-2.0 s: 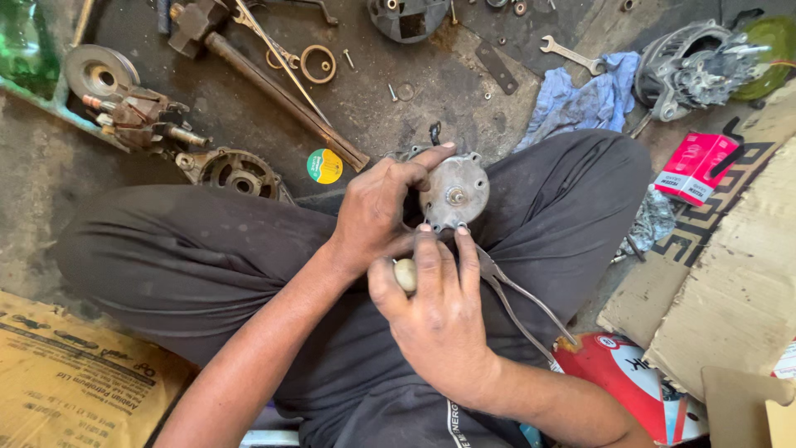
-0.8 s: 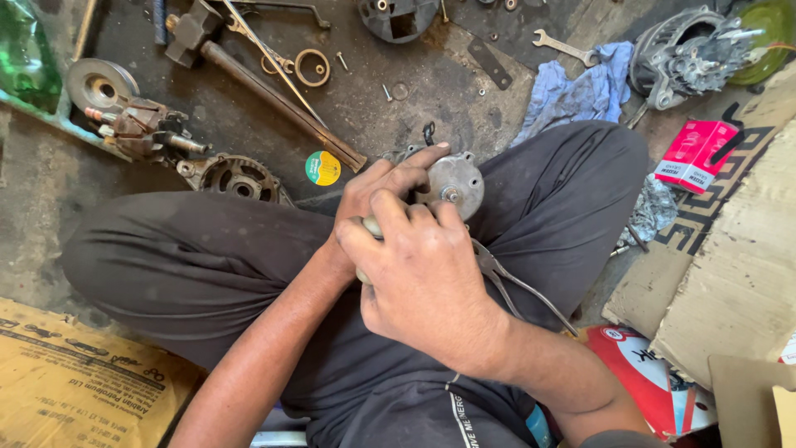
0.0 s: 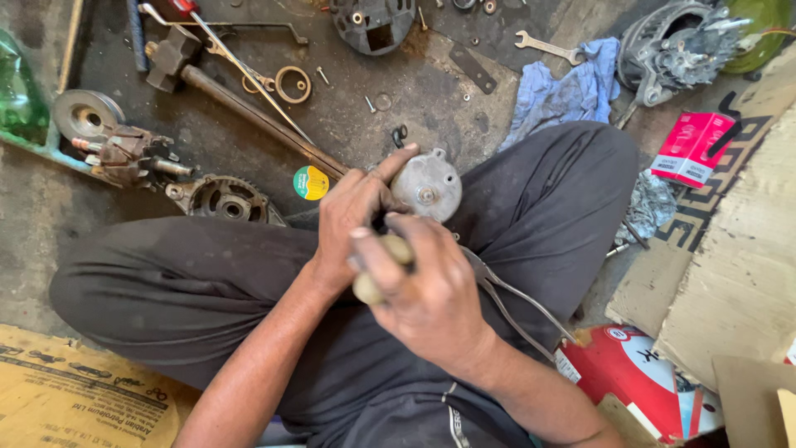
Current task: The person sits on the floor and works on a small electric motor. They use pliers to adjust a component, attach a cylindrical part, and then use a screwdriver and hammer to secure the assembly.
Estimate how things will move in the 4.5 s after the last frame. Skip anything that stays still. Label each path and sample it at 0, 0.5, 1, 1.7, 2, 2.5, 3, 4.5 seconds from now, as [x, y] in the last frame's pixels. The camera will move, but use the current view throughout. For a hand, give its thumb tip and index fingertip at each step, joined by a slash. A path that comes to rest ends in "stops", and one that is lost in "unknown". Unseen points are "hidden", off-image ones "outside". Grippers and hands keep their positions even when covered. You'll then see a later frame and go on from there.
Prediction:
wooden-handled screwdriver: [381, 266] [378, 269] [384, 286] [371, 276] [359, 276] [373, 276] [384, 279] [406, 281]
left hand: [416, 214]/[381, 211] [415, 219]/[397, 204] [410, 220]/[398, 205] [414, 217]/[395, 201] [414, 217]/[399, 208] [421, 221]/[416, 204] [423, 230]/[411, 220] [443, 235]/[417, 225]
right hand: [358, 270]/[359, 230] [379, 265]/[349, 227] [380, 296]/[360, 261] [381, 280]/[354, 242] [365, 281]/[341, 251] [380, 281]/[357, 240] [387, 283]/[365, 242] [458, 241]/[468, 231]

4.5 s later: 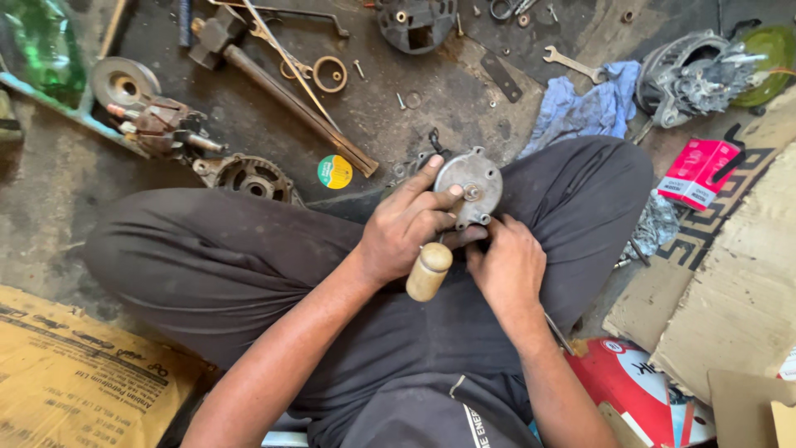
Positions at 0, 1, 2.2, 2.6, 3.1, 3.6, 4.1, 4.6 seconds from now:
wooden-handled screwdriver: [428, 271] [433, 242] [426, 267] [425, 277] [422, 269] [420, 259] [423, 250] [435, 258]
small metal nut: hidden hidden [506, 233] [506, 179] hidden hidden hidden hidden
left hand: [466, 230]/[445, 218] [457, 214]/[443, 203] [469, 232]/[443, 217] [472, 236]/[443, 222] [466, 227]/[441, 217] [460, 222]/[443, 214] [450, 216]/[439, 208] [453, 222]/[444, 214]
right hand: [474, 241]/[485, 232] [482, 239]/[482, 223] [513, 236]/[516, 224] [521, 187]/[520, 171] [550, 228]/[556, 199] [532, 167]/[524, 154] [491, 116]/[508, 104] [512, 109]/[525, 95]

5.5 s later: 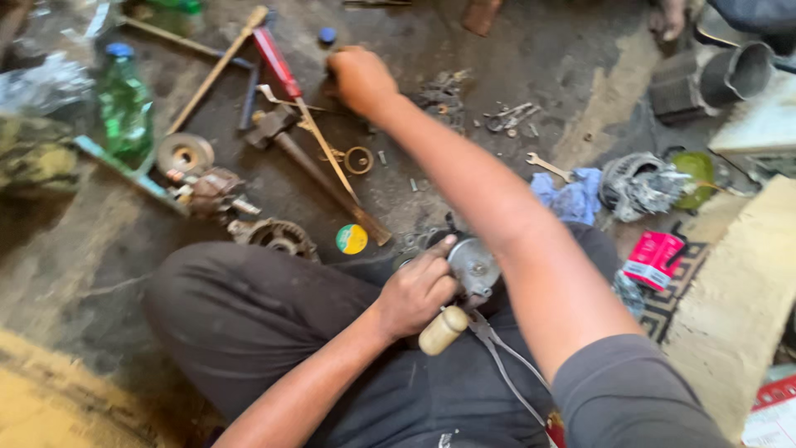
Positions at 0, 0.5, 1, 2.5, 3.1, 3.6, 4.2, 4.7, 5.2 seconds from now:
wooden-handled screwdriver: [443, 330] [446, 322] [443, 317] [445, 311] [455, 313] [459, 320] stops
metal pliers: [498, 351] [498, 351] [498, 351] [498, 351] [659, 349] [550, 287] [539, 286] [527, 285] [522, 287]
left hand: [454, 291]/[449, 285] [454, 288]/[451, 279] [455, 284]/[448, 276] [468, 290]/[454, 277] [466, 291]/[462, 278] stops
right hand: [308, 84]/[314, 64] [310, 91]/[319, 76] [420, 101]/[422, 87] [510, 396]/[529, 357] [632, 413]/[648, 387] [582, 340]/[566, 289] [575, 348]/[563, 283] [560, 339]/[546, 280] [547, 339]/[544, 292]

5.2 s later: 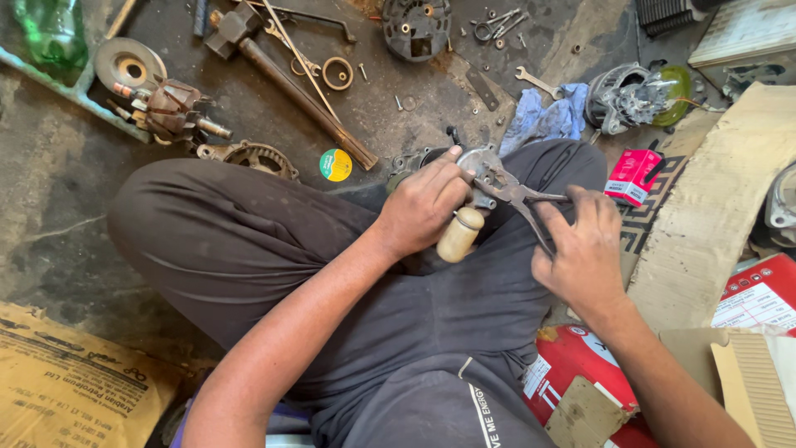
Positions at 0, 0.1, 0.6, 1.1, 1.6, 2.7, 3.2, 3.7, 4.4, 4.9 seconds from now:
starter motor with silver end cap: [478, 175] [478, 175] [477, 173] [474, 171] [475, 172] [475, 172] [473, 166] [471, 164] [478, 158] [475, 171]
wooden-handled screwdriver: [460, 234] [460, 236] [451, 229] [451, 227] [453, 228] [453, 226] [446, 217] [444, 210] [435, 188] [433, 209]
metal pliers: [519, 195] [518, 194] [521, 185] [525, 187] [525, 181] [529, 178] [527, 170] [521, 168] [521, 189] [502, 205]
left hand: [467, 202]/[462, 192] [466, 203]/[462, 194] [471, 205]/[458, 188] [467, 199]/[456, 186] [465, 200]/[458, 187] [464, 199]/[458, 186] [474, 207]/[458, 184] [464, 200]/[456, 181] [473, 193]/[458, 168] [461, 199]/[461, 178]
right hand: [542, 247]/[540, 201] [545, 243]/[541, 205] [549, 224]/[538, 177] [560, 223]/[544, 179] [563, 222]/[549, 166] [575, 219]/[554, 176] [572, 202]/[561, 172] [558, 190]/[547, 167] [547, 191]/[522, 219] [517, 210]/[507, 237]

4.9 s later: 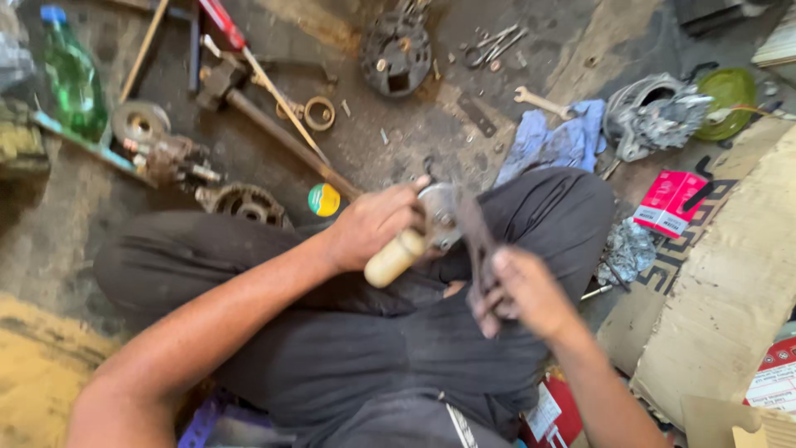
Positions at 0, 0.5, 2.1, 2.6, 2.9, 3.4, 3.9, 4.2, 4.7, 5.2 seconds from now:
starter motor with silver end cap: [440, 218] [438, 222] [449, 232] [446, 243] [448, 229] [442, 220] [441, 217] [509, 210] [518, 131] [514, 122]
wooden-handled screwdriver: [394, 258] [391, 261] [428, 304] [431, 311] [430, 285] [404, 266] [397, 261] [518, 267] [523, 90] outside
metal pliers: [480, 249] [473, 255] [602, 70] stops
finned metal cylinder: [719, 12] [719, 12] hidden [438, 142] [435, 150] [425, 163] stops
left hand: [428, 245]/[421, 227] [423, 249]/[413, 233] [445, 271]/[432, 254] [433, 280]/[434, 265] [431, 260]/[433, 245] [424, 250]/[419, 233] [433, 266]/[417, 242] [488, 270]/[509, 219] [502, 177]/[516, 81] [449, 151]/[457, 77]
right hand: [504, 251]/[496, 277] [495, 257]/[477, 295] unknown

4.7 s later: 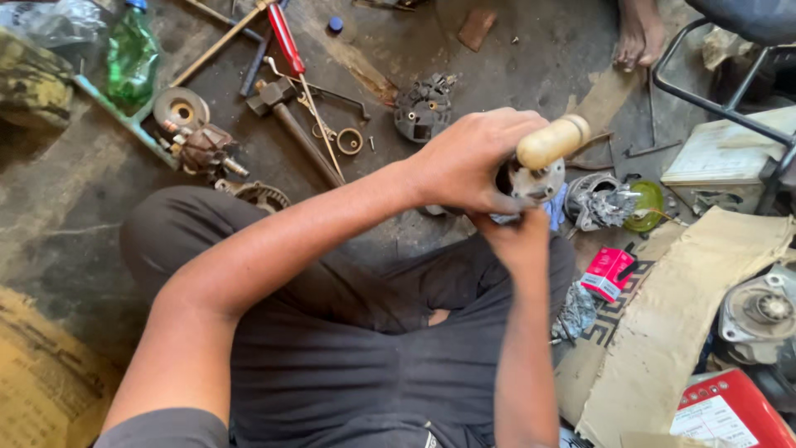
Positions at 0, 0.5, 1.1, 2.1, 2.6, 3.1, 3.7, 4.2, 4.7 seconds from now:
starter motor with silver end cap: [529, 178] [528, 170] [523, 169] [516, 177] [505, 179] [504, 186] [505, 183] [506, 184] [486, 202]
wooden-handled screwdriver: [552, 142] [589, 98] [609, 106] [583, 120] [558, 124] [532, 138] [524, 131] [525, 133] [505, 156]
left hand: [523, 203]/[551, 134] [480, 181]/[499, 128] [457, 194]/[490, 144] [465, 190]/[498, 134] [490, 133]/[487, 136] [493, 139]/[486, 139] [479, 155]/[498, 135] [478, 162]/[495, 147] [482, 219]/[490, 168]
right hand: [476, 208]/[503, 184] [499, 196]/[578, 145] [488, 187]/[574, 150] [492, 202]/[539, 166] [478, 209]/[511, 181] [468, 215]/[509, 176] [464, 211]/[503, 174] [468, 215]/[506, 174] [434, 232]/[452, 208]

